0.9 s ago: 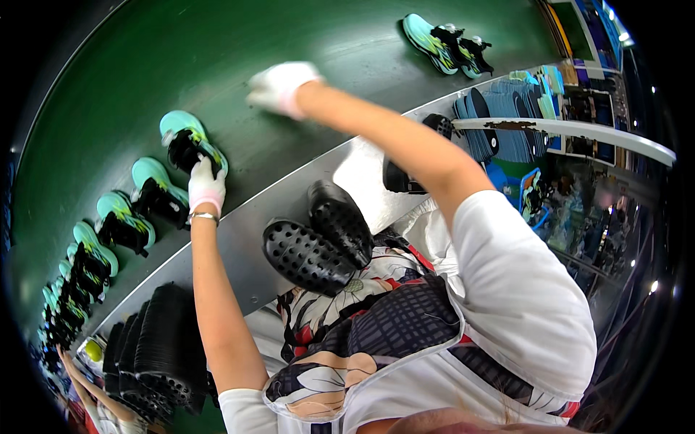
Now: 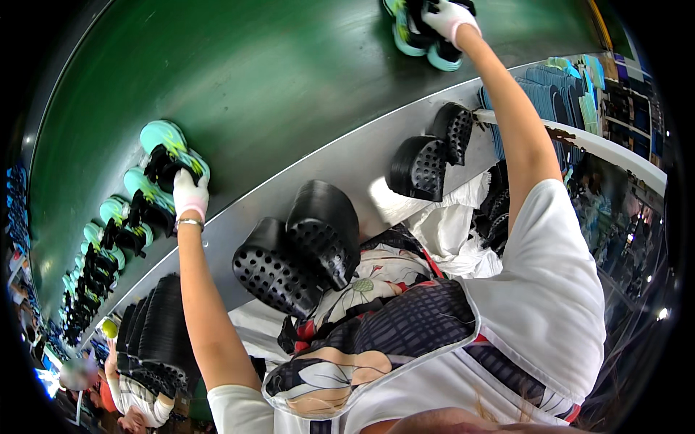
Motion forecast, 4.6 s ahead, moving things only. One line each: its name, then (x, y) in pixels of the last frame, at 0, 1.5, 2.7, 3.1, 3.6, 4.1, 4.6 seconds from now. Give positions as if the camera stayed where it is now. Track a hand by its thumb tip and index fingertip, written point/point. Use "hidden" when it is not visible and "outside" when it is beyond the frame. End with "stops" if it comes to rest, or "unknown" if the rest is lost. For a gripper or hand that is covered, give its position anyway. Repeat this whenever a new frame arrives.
mint green and black sneaker: (408, 24) (201, 131) (201, 131) (201, 131) (201, 131) (201, 131) (190, 130)
mint green and black sneaker: (445, 38) (233, 156) stops
mint green and black sneaker: (173, 158) (160, 167) stops
black perforated plastic shoe insert: (274, 279) (274, 279) (277, 279) (282, 311) (215, 223) (202, 154) (185, 133)
left hand: (203, 176)/(190, 171) (210, 170)/(196, 154) (193, 170)/(187, 158) (182, 202)/(185, 184) (159, 198)/(180, 175) (239, 169)/(221, 154) (239, 139)/(238, 139)
right hand: (428, 18)/(435, 11) (439, 176)/(446, 154) (340, 273)/(324, 250) (352, 300)/(341, 275) (232, 241)/(240, 198) (227, 151)/(248, 136) (219, 137)/(215, 130)

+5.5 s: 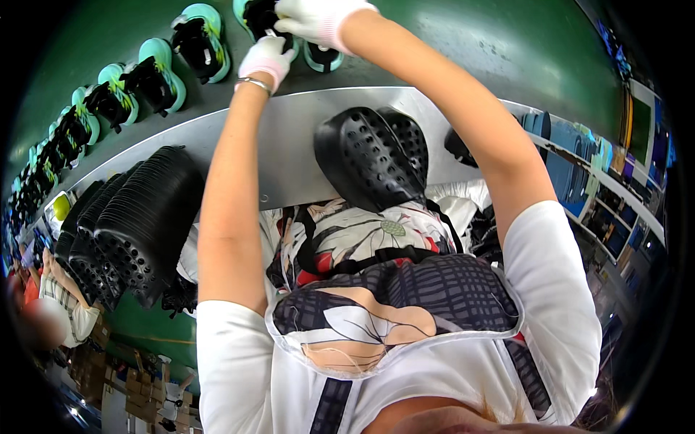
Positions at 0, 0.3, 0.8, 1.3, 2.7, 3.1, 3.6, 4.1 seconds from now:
mint green and black sneaker: (321, 46) (321, 46) (321, 46) (321, 46) (321, 46) (301, 14) (299, 19) (311, 9)
mint green and black sneaker: (264, 22) (262, 26) (252, 28) (245, 28) stops
black perforated plastic shoe insert: (407, 139) (407, 139) (407, 139) (408, 148) (311, 50) (313, 21) (308, 23) hidden
left hand: (297, 52)/(285, 49) (259, 34)/(236, 33) (245, 28)/(226, 29) (241, 42)/(221, 32) (302, 65)/(291, 57) (333, 60)/(323, 55) (342, 66)/(327, 66) (329, 63)/(316, 52)
right hand: (294, 34)/(303, 30) (430, 160)/(431, 141) (418, 204)/(425, 175) (412, 192)/(414, 169) (331, 70)/(355, 65) (317, 31)/(339, 28) (317, 38)/(320, 37) (323, 32)/(331, 30)

